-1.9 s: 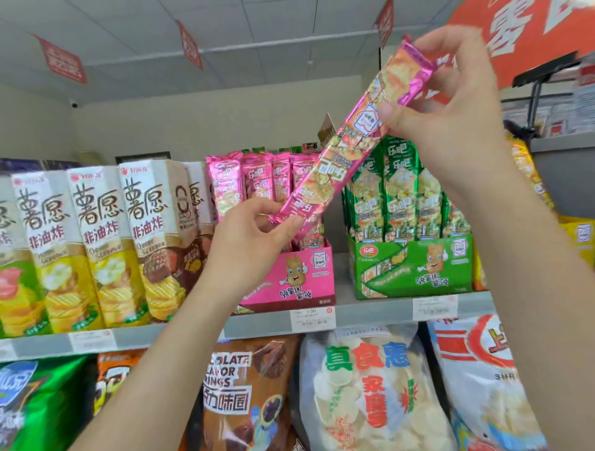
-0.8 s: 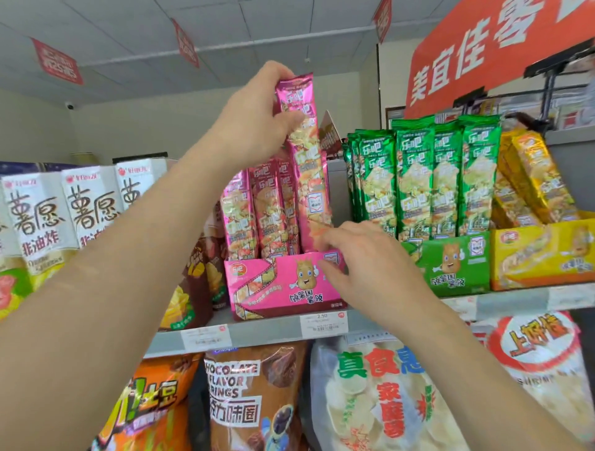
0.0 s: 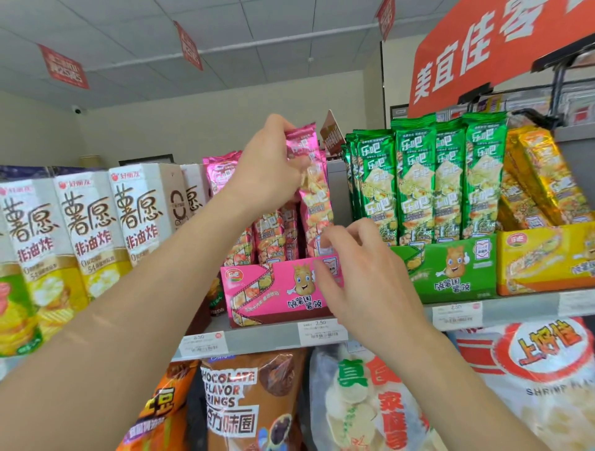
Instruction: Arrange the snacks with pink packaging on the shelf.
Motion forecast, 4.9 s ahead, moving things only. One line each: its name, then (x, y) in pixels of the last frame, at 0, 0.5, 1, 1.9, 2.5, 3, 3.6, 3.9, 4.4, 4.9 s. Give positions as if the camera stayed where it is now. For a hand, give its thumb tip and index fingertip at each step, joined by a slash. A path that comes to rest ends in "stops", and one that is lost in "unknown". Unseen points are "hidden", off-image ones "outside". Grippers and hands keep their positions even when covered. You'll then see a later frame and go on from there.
pink snack packet: (313, 197) (326, 199) (319, 205) (315, 199) (324, 201) stops
pink snack packet: (270, 228) (270, 228) (270, 228) (270, 228) (275, 193) (358, 211) (390, 313) (411, 339) outside outside
left hand: (306, 154)/(294, 136) (343, 123)/(318, 151) (336, 196)/(330, 178) (304, 150)/(276, 136) (306, 174)/(307, 124) (386, 235)/(369, 173) (323, 283)/(335, 272) (445, 416)/(415, 342) outside outside
right hand: (315, 261)/(323, 247) (302, 230)/(312, 181) (300, 244)/(303, 193) (298, 280)/(304, 231) (300, 284)/(309, 238) (309, 262)/(290, 239) (381, 328)/(375, 275) (406, 346)/(416, 339) (529, 358)/(516, 366) outside/(541, 403)

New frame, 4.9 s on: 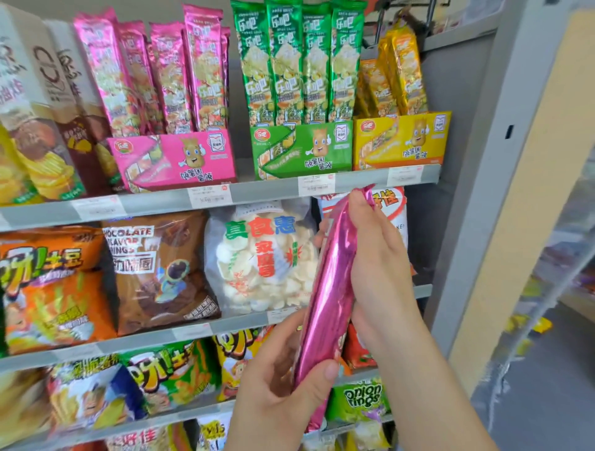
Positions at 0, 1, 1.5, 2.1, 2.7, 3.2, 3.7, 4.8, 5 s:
pink snack packet: (330, 302) (339, 271) (376, 284) (379, 274) (249, 186) (198, 9) (150, 15) (149, 70) (153, 79)
pink snack packet: (173, 84) (173, 84) (173, 84) (173, 84) (173, 84) hidden hidden (157, 56) (125, 1)
left hand: (349, 378)/(320, 314) (300, 340)/(315, 293) (366, 361)/(353, 302) (370, 333)/(361, 273) (242, 223)/(231, 164) (149, 26)/(171, 12) (149, 8)/(154, 13) (166, 44)/outside outside
right hand: (351, 195)/(323, 206) (315, 282)/(310, 263) (385, 243)/(361, 234) (414, 215)/(368, 207) (233, 130)/(260, 32) outside outside (128, 59)/outside (129, 48)/outside

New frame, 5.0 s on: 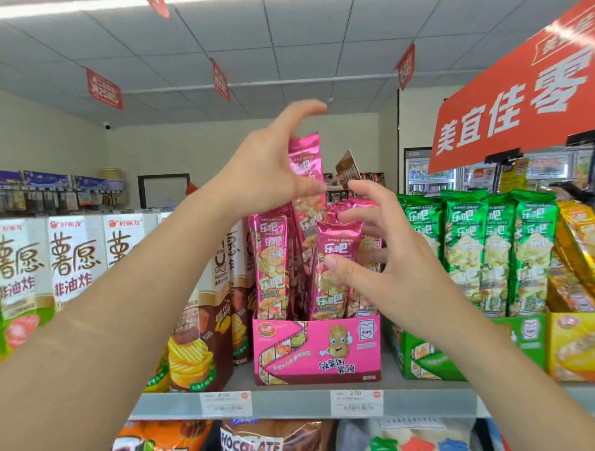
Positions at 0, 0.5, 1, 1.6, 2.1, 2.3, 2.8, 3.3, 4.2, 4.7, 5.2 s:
pink snack packet: (332, 284) (288, 294) (292, 288) stops
pink snack packet: (308, 205) (304, 154) (378, 89) (521, 311) (507, 390) (506, 428) outside outside (393, 356) (412, 363) (395, 335)
left hand: (329, 191)/(327, 109) (319, 122)/(299, 62) (425, 19)/outside (511, 242)/(417, 137) (530, 396)/(459, 319) (513, 392)/(428, 316) (483, 379)/(414, 348) (342, 345)/(338, 316) (366, 348)/(367, 318) (374, 332)/(407, 324) (367, 315)/(434, 355)
right hand: (323, 263)/(342, 183) (270, 303)/(292, 239) (340, 212)/(352, 156) (547, 441)/(446, 376) (481, 446)/outside outside outside outside outside outside outside

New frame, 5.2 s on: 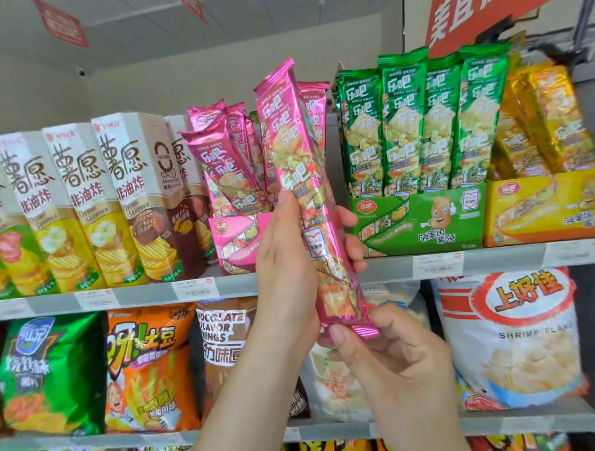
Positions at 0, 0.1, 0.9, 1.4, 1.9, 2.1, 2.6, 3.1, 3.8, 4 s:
pink snack packet: (231, 179) (231, 179) (231, 179) (239, 180) (244, 170) (254, 164) (243, 166) (240, 171) (241, 168) (248, 162)
pink snack packet: (311, 200) (312, 196) (347, 206) outside (254, 115) (245, 97) hidden hidden hidden hidden
pink snack packet: (265, 144) (265, 144) (265, 144) (265, 144) (268, 148) (269, 150) (270, 152) (252, 122) (345, 0) (364, 125)
left hand: (292, 190)/(354, 218) (292, 186)/(354, 215) (306, 200)/(299, 157) (251, 153)/(244, 116) (250, 137)/(232, 83) (272, 136)/(231, 30) (255, 135)/(250, 91) (243, 138)/(243, 95) (250, 129)/(246, 84) (250, 113)/(241, 75)
right hand: (328, 333)/(340, 330) (331, 333)/(337, 328) (358, 58)/(348, 35) outside (225, 78)/(231, 83) (227, 76)/(225, 79) (256, 121)/(269, 114) (253, 50)/(248, 56) outside outside

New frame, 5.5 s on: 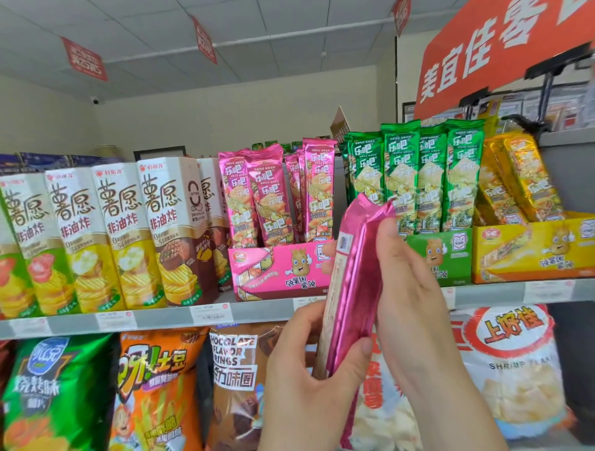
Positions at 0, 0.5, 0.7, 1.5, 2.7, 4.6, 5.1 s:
pink snack packet: (271, 205) (271, 205) (271, 205) (271, 205) (271, 205) (266, 212) (262, 212)
pink snack packet: (353, 298) (363, 315) (344, 297) (368, 323) (383, 259) hidden (286, 179)
left hand: (383, 355)/(358, 305) (392, 405)/(355, 316) (371, 382)/(332, 300) (372, 401)/(352, 334) (349, 374)/(327, 306) (275, 199)/(281, 148) (270, 216)/(270, 159)
right hand: (388, 223)/(363, 217) (409, 226)/(385, 219) (344, 247)/(365, 212) (393, 238)/(374, 244) (370, 288)/(380, 244) unknown

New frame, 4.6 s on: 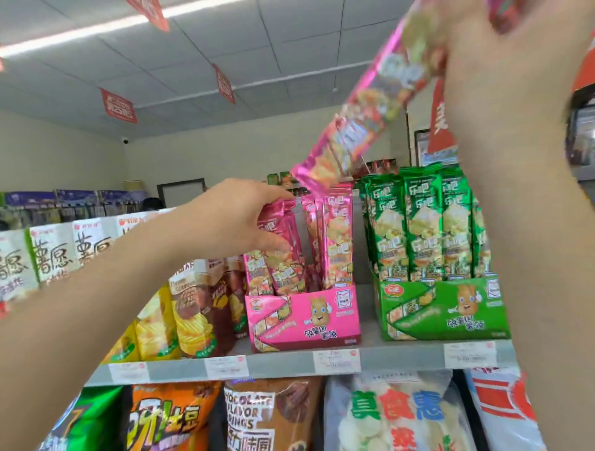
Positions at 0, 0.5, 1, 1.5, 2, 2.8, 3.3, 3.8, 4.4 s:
pink snack packet: (338, 240) (338, 240) (338, 240) (338, 240) (349, 244) (347, 252) (351, 249) (347, 249) (334, 245)
pink snack packet: (284, 256) (280, 257) (294, 231) (307, 244) (329, 250) (321, 254) (322, 252) (319, 252) (306, 246)
pink snack packet: hidden hidden hidden hidden hidden (283, 249) (290, 244) (255, 125) (220, 160)
left hand: (293, 246)/(299, 194) (288, 265)/(288, 205) (298, 219)/(309, 155) (320, 236)/(304, 177) (275, 228)/(274, 214) (298, 191)/(273, 198) (293, 212)/(285, 201) (246, 57)/(239, 53) (151, 156)/(144, 149)

